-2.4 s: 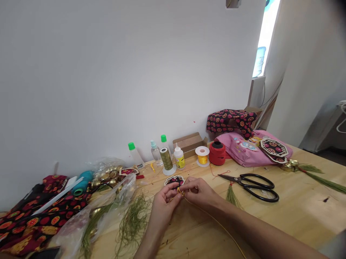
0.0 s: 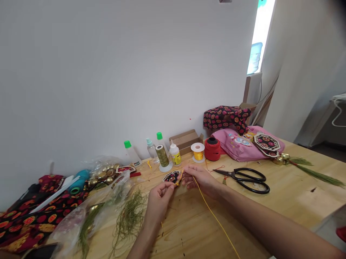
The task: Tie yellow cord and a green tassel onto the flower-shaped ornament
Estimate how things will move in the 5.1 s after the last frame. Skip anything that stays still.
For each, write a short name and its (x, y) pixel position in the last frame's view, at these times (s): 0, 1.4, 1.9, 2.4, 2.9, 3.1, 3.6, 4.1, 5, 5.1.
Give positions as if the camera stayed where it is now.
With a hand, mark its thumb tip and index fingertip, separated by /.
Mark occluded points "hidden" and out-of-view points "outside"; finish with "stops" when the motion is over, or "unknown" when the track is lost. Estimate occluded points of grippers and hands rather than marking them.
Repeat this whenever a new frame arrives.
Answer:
flower-shaped ornament: (172, 178) (175, 181) (173, 180) (173, 181) (174, 183) (175, 182) (177, 184) (174, 182) (171, 185) (172, 184)
yellow cord: (192, 177) (193, 176) (195, 189) (193, 177) (195, 193) (196, 193) (196, 184) (183, 171) (179, 190) (178, 190)
left hand: (176, 185)/(177, 186) (182, 188)/(184, 186) (180, 186)/(182, 185) (181, 189)/(181, 186) (178, 184)/(180, 187) (178, 185)/(179, 185) (179, 187)/(181, 189) (176, 186)/(177, 187) (177, 192)/(178, 191) (176, 191)/(178, 190)
right hand: (183, 168)/(183, 173) (185, 166)/(185, 169) (181, 172)/(183, 179) (185, 167)/(184, 170) (178, 174)/(179, 181) (180, 172)/(180, 178) (184, 168)/(184, 174) (177, 185)/(179, 187) (177, 188)/(181, 193) (177, 188)/(181, 192)

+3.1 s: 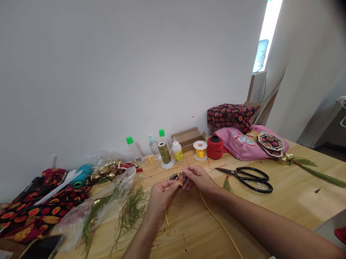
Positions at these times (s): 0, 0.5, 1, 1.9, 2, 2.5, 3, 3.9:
yellow cord: (198, 190) (199, 181) (186, 168) (181, 187) (180, 187) (181, 183) (181, 183) (179, 186)
left hand: (181, 182)/(182, 182) (183, 184)/(183, 186) (179, 182)/(180, 184) (180, 188)/(181, 188) (179, 187)/(181, 187) (179, 185)/(178, 186) (182, 186)/(181, 187) (181, 185)/(181, 190)
right hand: (183, 169)/(182, 175) (187, 165)/(187, 171) (180, 181)/(181, 184) (180, 185)/(183, 190) (180, 185)/(183, 189) (183, 179)/(189, 184) (189, 181)/(175, 176) (181, 188)/(182, 196)

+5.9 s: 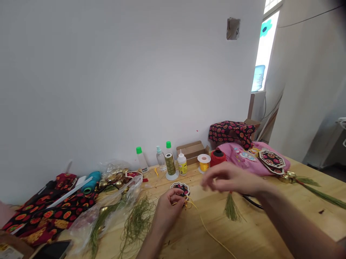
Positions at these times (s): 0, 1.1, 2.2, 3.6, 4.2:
yellow cord: (192, 204) (205, 191) (199, 183) (187, 197) (188, 194)
right hand: (212, 191)/(204, 188) (197, 179)/(197, 186) (198, 172)/(196, 176) (191, 195)/(187, 199) (191, 192)/(188, 195)

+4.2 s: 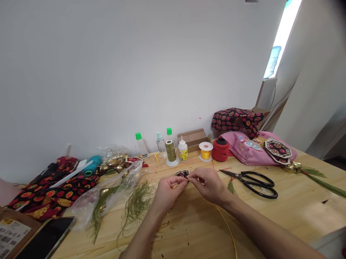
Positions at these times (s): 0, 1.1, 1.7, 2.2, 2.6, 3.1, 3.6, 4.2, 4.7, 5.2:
yellow cord: (188, 181) (184, 180) (190, 175) (183, 183) (184, 180) (183, 180) (186, 187) (203, 178) (191, 190) (193, 182)
left hand: (188, 182)/(190, 181) (184, 179)/(184, 180) (185, 182)/(184, 181) (188, 184)/(187, 191) (186, 179)/(187, 187) (185, 181)/(184, 179) (185, 184)/(183, 180) (188, 188)/(186, 184) (187, 187)/(190, 186) (186, 184)/(187, 187)
right hand: (191, 178)/(188, 181) (190, 181)/(186, 185) (193, 175)/(192, 177) (186, 191)/(176, 174) (187, 184)/(186, 191) (183, 184)/(177, 182) (185, 184)/(185, 184) (261, 179)/(260, 186) (191, 198)/(185, 193) (197, 177)/(198, 182)

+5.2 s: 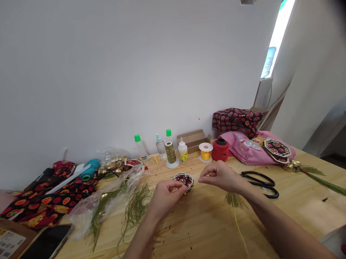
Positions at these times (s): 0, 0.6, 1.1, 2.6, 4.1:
yellow cord: (195, 183) (204, 163) (192, 181) (196, 185) (192, 182)
left hand: (187, 186)/(188, 189) (187, 179)/(188, 175) (190, 183)/(192, 180) (193, 185)/(192, 189) (193, 185)/(195, 185)
right hand: (198, 179)/(200, 184) (212, 154)/(214, 159) (195, 186)/(189, 168) (197, 183)/(197, 187) (193, 180)/(192, 182)

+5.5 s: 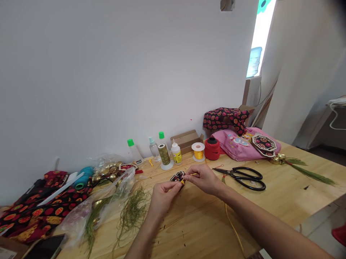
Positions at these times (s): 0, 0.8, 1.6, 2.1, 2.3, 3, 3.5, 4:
flower-shaped ornament: (178, 178) (178, 183) (179, 183) (176, 186) (176, 186) (177, 186) stops
yellow cord: (185, 179) (186, 178) (183, 182) (179, 181) (179, 181) (209, 183) (211, 170) (185, 182)
left hand: (182, 184)/(184, 181) (181, 181)/(183, 184) (181, 181)/(183, 184) (179, 181)/(178, 180) (178, 181)/(176, 177) (179, 182)/(175, 176) (181, 183)/(178, 178) (182, 185)/(182, 183)
right hand: (184, 177)/(183, 180) (187, 178)/(178, 178) (183, 183)/(180, 182) (182, 184)/(179, 184) (181, 183)/(179, 183) (209, 174)/(209, 182) (210, 158)/(200, 150) (187, 180)/(187, 188)

